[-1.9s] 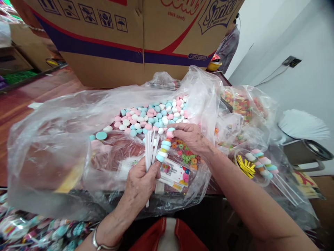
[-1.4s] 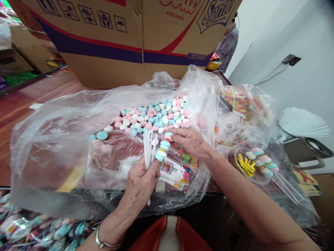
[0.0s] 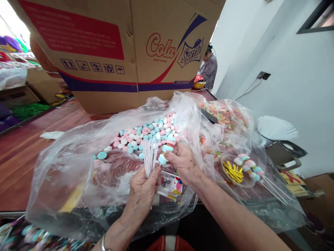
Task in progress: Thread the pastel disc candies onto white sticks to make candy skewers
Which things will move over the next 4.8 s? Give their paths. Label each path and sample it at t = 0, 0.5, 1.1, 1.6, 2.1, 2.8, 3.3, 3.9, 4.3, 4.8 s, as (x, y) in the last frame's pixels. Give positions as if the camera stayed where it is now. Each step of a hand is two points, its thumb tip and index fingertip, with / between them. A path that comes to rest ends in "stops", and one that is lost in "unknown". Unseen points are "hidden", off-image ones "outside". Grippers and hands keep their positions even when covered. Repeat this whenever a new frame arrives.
bunch of white sticks: (149, 158) (147, 157) (144, 158) (147, 158) (159, 154) (135, 155) (132, 161) (121, 167) (118, 166) (111, 170)
pastel candy skewer: (166, 151) (164, 149) (162, 148) (165, 152) (186, 139) (248, 158) stops
left hand: (160, 167)/(157, 175) (159, 165)/(157, 172) (157, 166)/(156, 170) (160, 167)/(156, 169) (173, 163)/(170, 161) (149, 151)/(151, 152) (147, 162)/(149, 159) (143, 170)/(143, 174) (133, 172)/(138, 176) (129, 176)/(129, 178)
right hand: (163, 152)/(165, 143) (161, 151)/(168, 137) (157, 155)/(161, 141) (169, 145)/(162, 138) (182, 140)/(190, 118) (250, 137)/(249, 129) (142, 199)/(142, 169) (137, 197)/(133, 172) (150, 158)/(150, 158) (142, 161)/(138, 162)

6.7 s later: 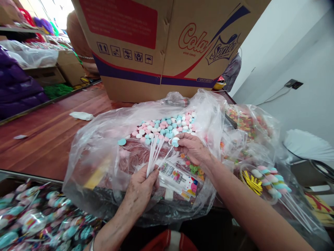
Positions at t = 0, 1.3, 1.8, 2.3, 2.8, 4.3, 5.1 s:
pastel candy skewer: (168, 154) (161, 160) (163, 158) (163, 158) (164, 158) (167, 160) (165, 157)
blue and white disc candy: (175, 142) hidden (161, 160) (162, 159) (163, 160) (166, 161) (163, 159)
right hand: (176, 142)/(177, 140) (163, 155)/(157, 149) (189, 140)/(186, 141) (190, 144)/(185, 142) (188, 146)/(183, 146) (173, 155)/(171, 152) (176, 144)/(173, 143)

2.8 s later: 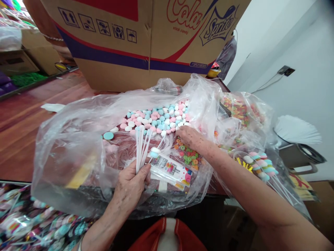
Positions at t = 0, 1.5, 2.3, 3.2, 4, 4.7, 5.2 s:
pink and white disc candy: hidden hidden hidden hidden hidden (173, 131) (167, 134)
right hand: (181, 137)/(177, 137) (165, 148)/(163, 144) (169, 135)/(166, 134) (175, 131)/(174, 132) (172, 133)/(171, 133) (172, 133)/(173, 132) (167, 134)/(171, 131)

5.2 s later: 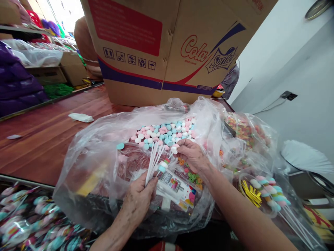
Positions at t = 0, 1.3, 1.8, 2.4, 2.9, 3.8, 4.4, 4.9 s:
bunch of white sticks: (153, 162) (148, 165) (148, 161) (149, 161) (149, 163) (147, 163) (153, 164) (153, 163)
pastel candy skewer: (164, 165) (158, 168) (160, 162) (161, 162) (161, 163) (160, 163) (164, 166) (164, 166)
blue and white disc candy: (163, 167) (157, 171) (157, 167) (158, 167) (158, 169) (158, 168) (162, 171) (161, 171)
pink and white disc candy: (175, 149) (160, 161) (162, 157) (164, 157) (164, 159) (163, 158) (167, 161) (168, 161)
left hand: (156, 177)/(158, 178) (156, 176)/(154, 177) (156, 173)/(154, 176) (155, 176)/(154, 178) (154, 177)/(152, 187) (154, 177)/(152, 186) (156, 179)/(155, 187) (156, 179)/(157, 185)
right hand: (175, 149)/(179, 147) (162, 164)/(153, 158) (216, 132)/(221, 122) (186, 149)/(180, 148) (184, 146)/(184, 146) (183, 156)/(178, 157) (175, 152)/(175, 150) (173, 155)/(171, 152)

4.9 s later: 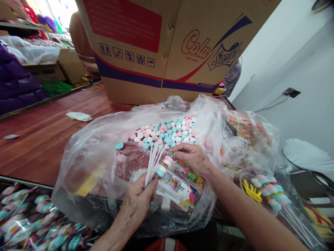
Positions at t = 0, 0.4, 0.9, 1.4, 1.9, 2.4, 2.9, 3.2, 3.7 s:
bunch of white sticks: (153, 163) (151, 163) (149, 163) (145, 162) (143, 162) (145, 162) (149, 162) stops
pastel candy skewer: (164, 166) (163, 165) (161, 164) (159, 162) (158, 161) (160, 162) (162, 162) stops
blue and white disc candy: (161, 171) (160, 170) (158, 169) (156, 168) (155, 167) (157, 168) stops
pink and white disc candy: (168, 161) (166, 160) (164, 159) (161, 157) (160, 156) (162, 157) (164, 158) stops
left hand: (156, 179)/(157, 185) (155, 177)/(157, 176) (155, 177)/(154, 180) (154, 177)/(152, 182) (153, 175)/(151, 180) (153, 176)/(152, 184) (153, 177)/(155, 180) (154, 176)/(155, 179) (155, 177)/(152, 186)
right hand: (173, 154)/(171, 152) (174, 159)/(165, 153) (175, 141)/(169, 137) (174, 147)/(170, 147) (167, 151)/(165, 150) (170, 151)/(170, 144) (171, 153)/(169, 144) (171, 153)/(168, 144) (172, 150)/(166, 145)

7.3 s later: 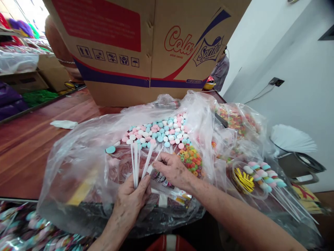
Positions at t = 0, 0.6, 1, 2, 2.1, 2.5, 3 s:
bunch of white sticks: (139, 165) (143, 164) (143, 165) (148, 165) stops
orange gummy ring: hidden hidden hidden (171, 149) (171, 149) (168, 155) (167, 151)
left hand: (150, 173)/(148, 186) (153, 175)/(149, 189) (152, 175)/(148, 188) (153, 178)/(151, 190) (152, 178)/(151, 190) (153, 179)/(148, 194) (152, 176)/(150, 189)
right hand: (155, 163)/(158, 168) (182, 147)/(179, 146) (182, 149)/(179, 149) (171, 151)/(172, 148) (171, 151)/(172, 148) (168, 153)/(165, 151) (169, 152)/(166, 151)

